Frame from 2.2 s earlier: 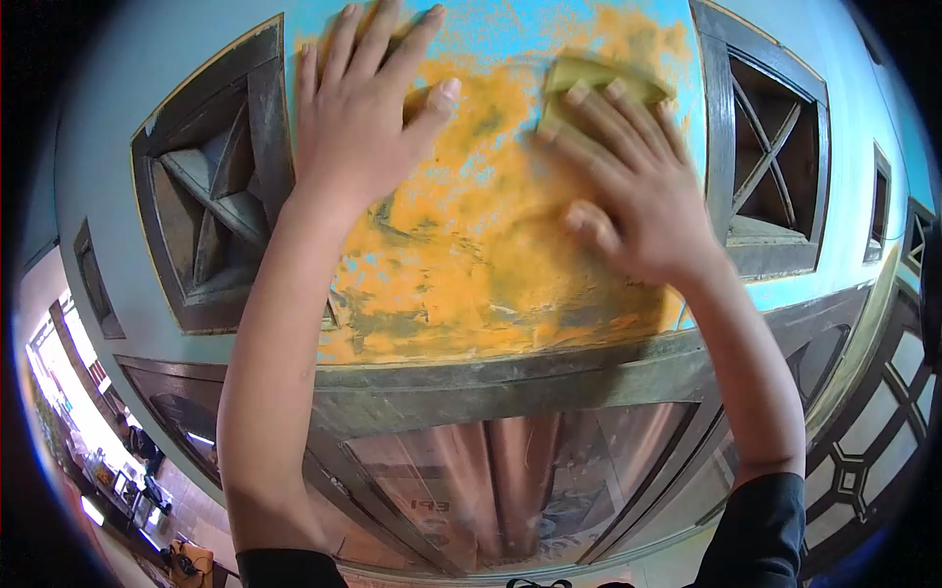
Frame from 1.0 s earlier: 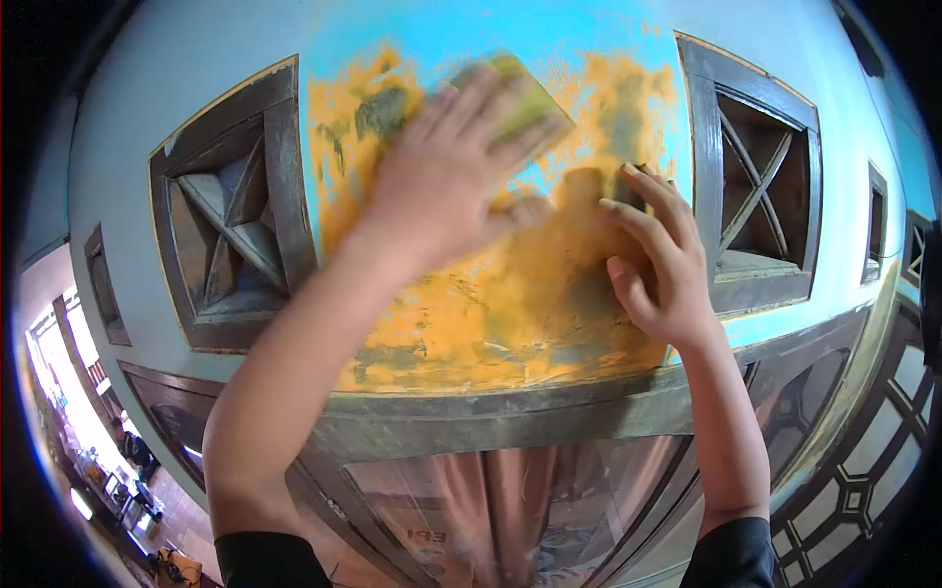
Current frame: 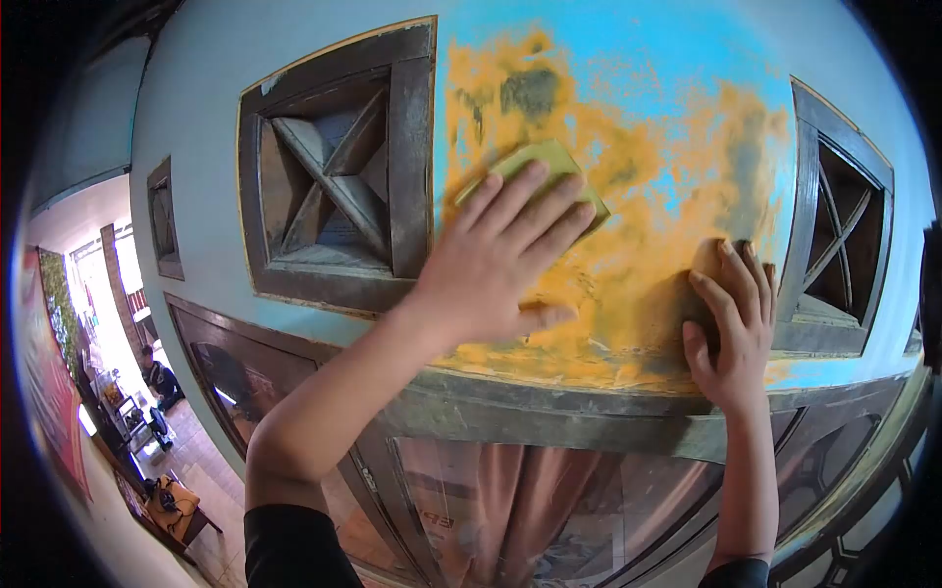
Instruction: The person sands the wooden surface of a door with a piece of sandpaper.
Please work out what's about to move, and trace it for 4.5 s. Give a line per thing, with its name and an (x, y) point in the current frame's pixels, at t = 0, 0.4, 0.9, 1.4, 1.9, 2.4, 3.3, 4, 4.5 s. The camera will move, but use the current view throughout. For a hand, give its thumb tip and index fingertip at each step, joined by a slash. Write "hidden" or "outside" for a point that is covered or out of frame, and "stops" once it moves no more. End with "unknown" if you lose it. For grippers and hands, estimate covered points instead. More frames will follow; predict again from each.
yellow-green sandpaper sheet: (536, 191) (518, 285) (469, 305) (468, 309) (500, 266) (596, 225) (688, 145) (749, 150) (753, 238)
left hand: (576, 287)/(581, 177) (566, 366)/(553, 277) (531, 383)/(491, 305) (538, 376)/(485, 300) (567, 352)/(530, 264) (617, 311)/(628, 217) (691, 265)/(713, 166) (733, 271)/(753, 181) (728, 341)/(764, 258)
right hand: (698, 321)/(697, 276) (661, 353)/(673, 307) (654, 384)/(673, 348) (643, 402)/(669, 366) (644, 409)/(665, 374) (708, 327)/(716, 276) (745, 343)/(755, 300) (773, 343)/(786, 308) (774, 346)/(787, 309)

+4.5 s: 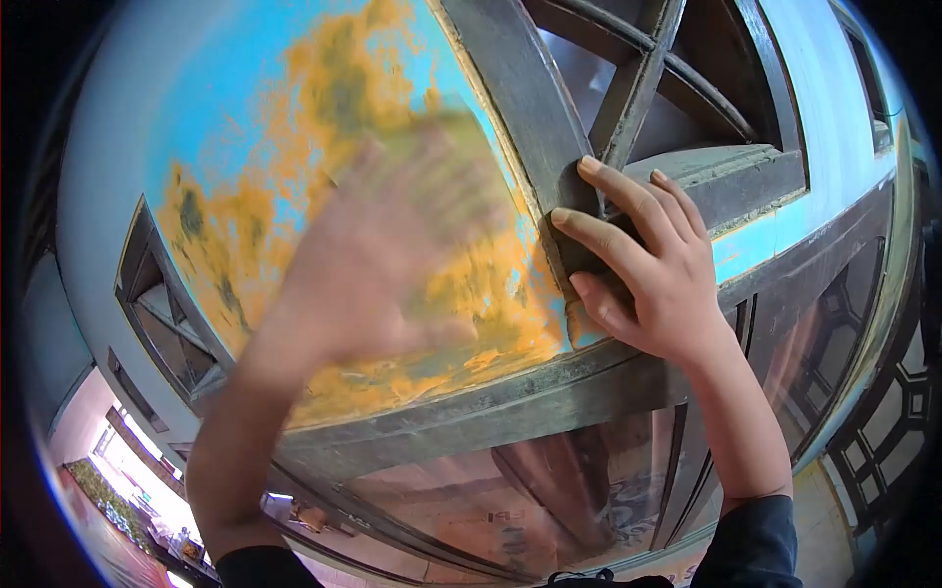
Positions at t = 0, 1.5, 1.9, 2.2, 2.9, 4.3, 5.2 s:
yellow-green sandpaper sheet: (427, 169) (313, 57) (364, 65) (374, 62) (415, 64) (279, 10) (274, 17)
left hand: (472, 315)/(477, 175) (412, 153)/(393, 42) (457, 161)/(435, 45) (442, 173)/(428, 58) (472, 200)/(481, 74) (356, 70)/outside (344, 78)/outside
right hand: (590, 271)/(569, 215) (570, 294)/(534, 244) (524, 364)/(481, 308) (530, 366)/(485, 313) (528, 362)/(487, 312) (464, 333)/(409, 278) (429, 294)/(376, 230)

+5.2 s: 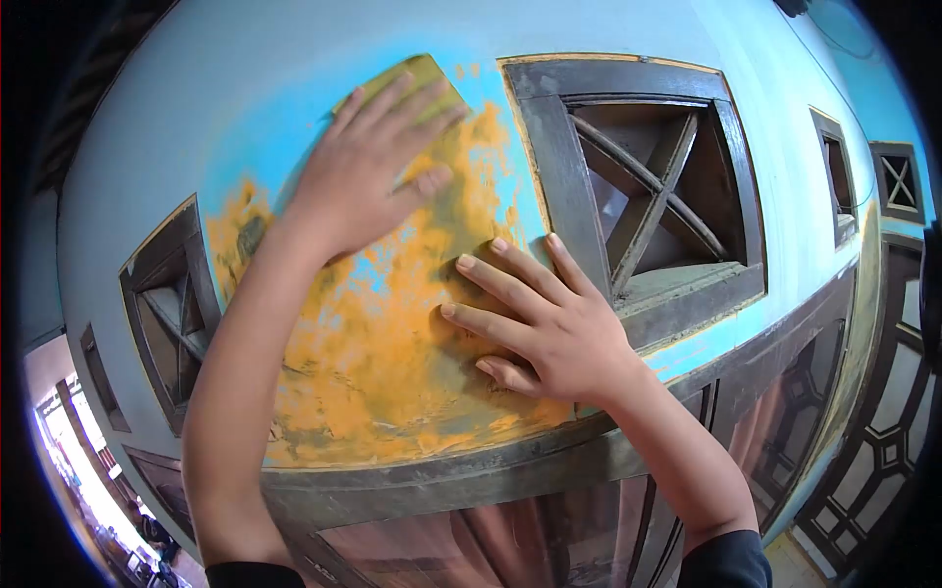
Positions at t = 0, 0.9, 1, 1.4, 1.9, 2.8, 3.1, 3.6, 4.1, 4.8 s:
yellow-green sandpaper sheet: (402, 96) (427, 94) (431, 116) (303, 173) (344, 368) (323, 442) (332, 436) (281, 412) (318, 448) (297, 385)
left hand: (446, 175)/(457, 102) (478, 176)/(485, 98) (471, 211)/(485, 130) (357, 251)/(346, 171) (384, 422)/(369, 359) (379, 484)/(337, 436) (391, 480)/(343, 427) (359, 450)/(308, 402) (380, 494)/(343, 445) (354, 458)/(329, 391)
right hand: (484, 362)/(453, 305) (496, 362)/(463, 311) (495, 362)/(463, 313) (495, 360)/(467, 313) (497, 393)/(478, 350) (466, 455)/(480, 408) (467, 460)/(480, 411) (469, 470)/(478, 422) (461, 468)/(471, 421) (447, 472)/(461, 427)

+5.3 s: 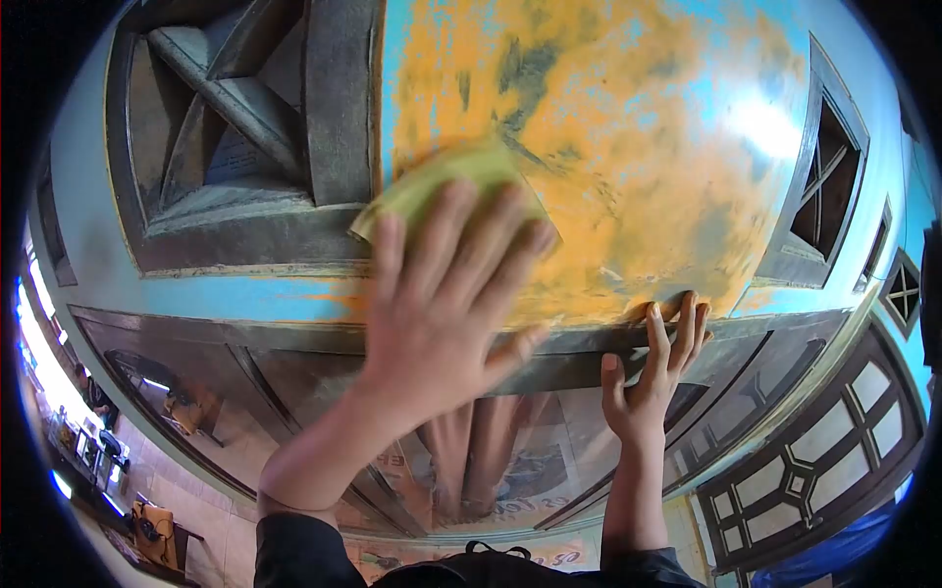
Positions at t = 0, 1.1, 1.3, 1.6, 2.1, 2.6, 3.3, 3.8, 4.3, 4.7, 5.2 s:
yellow-green sandpaper sheet: (453, 203) (503, 243) (452, 160) (416, 180) (404, 315) (293, 307) (260, 305) (214, 289) (300, 301) (251, 281) (271, 292)
left hand: (539, 334)/(542, 240) (578, 352)/(570, 252) (557, 296)/(536, 189) (523, 314)/(495, 207) (492, 382)/(442, 305) (396, 361)/(323, 298) (343, 358)/(270, 291) (296, 341)/(242, 277) (368, 373)/(327, 296) (335, 352)/(280, 278) (341, 368)/(293, 292)
right hand: (611, 351)/(646, 306) (620, 339)/(638, 305) (620, 342)/(639, 306) (618, 344)/(632, 309) (617, 348)/(638, 314) (599, 358)/(627, 314) (587, 352)/(630, 309) (547, 337)/(589, 275) (527, 323)/(553, 273) (528, 331)/(549, 288) (534, 344)/(550, 301)

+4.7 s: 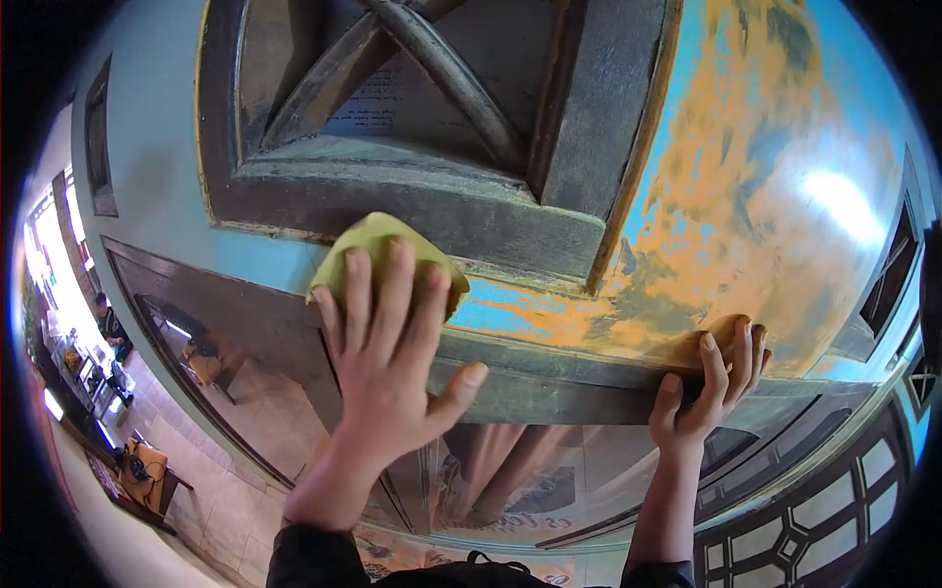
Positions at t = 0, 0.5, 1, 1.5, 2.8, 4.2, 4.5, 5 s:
yellow-green sandpaper sheet: (386, 265) (410, 282) (481, 330) (625, 320) (744, 291) (806, 317) (852, 285) (822, 312)
left hand: (481, 365)/(429, 269) (482, 384)/(442, 289) (523, 407)/(508, 326) (654, 410)/(671, 338) (744, 381)/(765, 307) (791, 252)/(811, 180) (780, 260)/(811, 188) (722, 342)/(745, 270)
right hand: (676, 370)/(702, 334) (670, 382)/(694, 345) (711, 381)/(730, 345) (745, 379)/(763, 346) (793, 369)/(813, 340) (784, 331)/(800, 293) (828, 301)/(852, 258) (802, 335)/(806, 307)

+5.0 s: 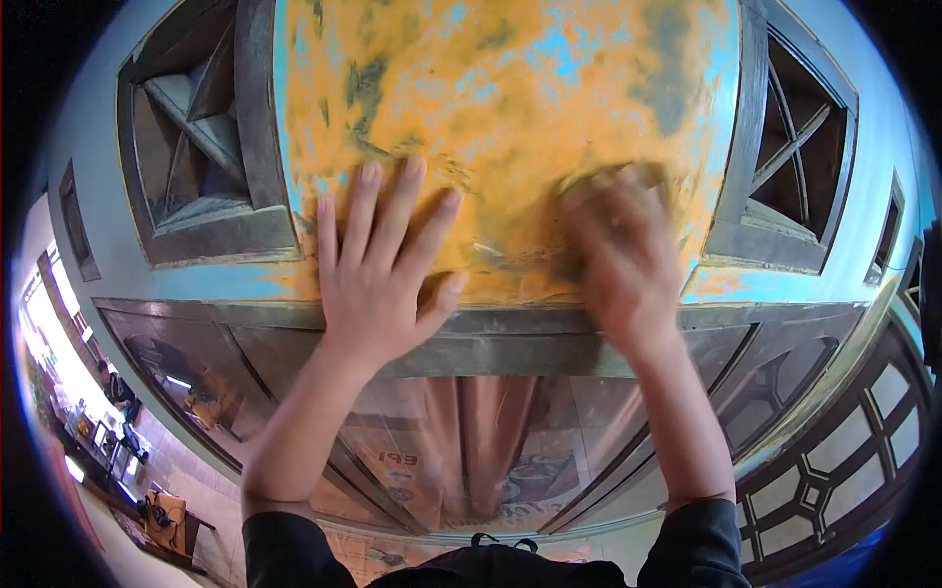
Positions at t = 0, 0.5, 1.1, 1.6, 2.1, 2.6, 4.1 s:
yellow-green sandpaper sheet: (618, 203) (585, 261) (632, 274) (527, 312) (600, 294) (599, 285) (679, 294)
left hand: (453, 270)/(444, 191) (426, 337)/(408, 292) (419, 353)/(416, 313) (405, 367)/(403, 312) (405, 366)/(406, 318) (408, 368)/(416, 326) (435, 339)/(420, 299)
right hand: (602, 241)/(573, 202) (567, 292)/(545, 261) (605, 295)/(602, 263) (500, 342)/(483, 324) (556, 317)/(554, 293) (572, 305)/(563, 285) (653, 315)/(653, 282)

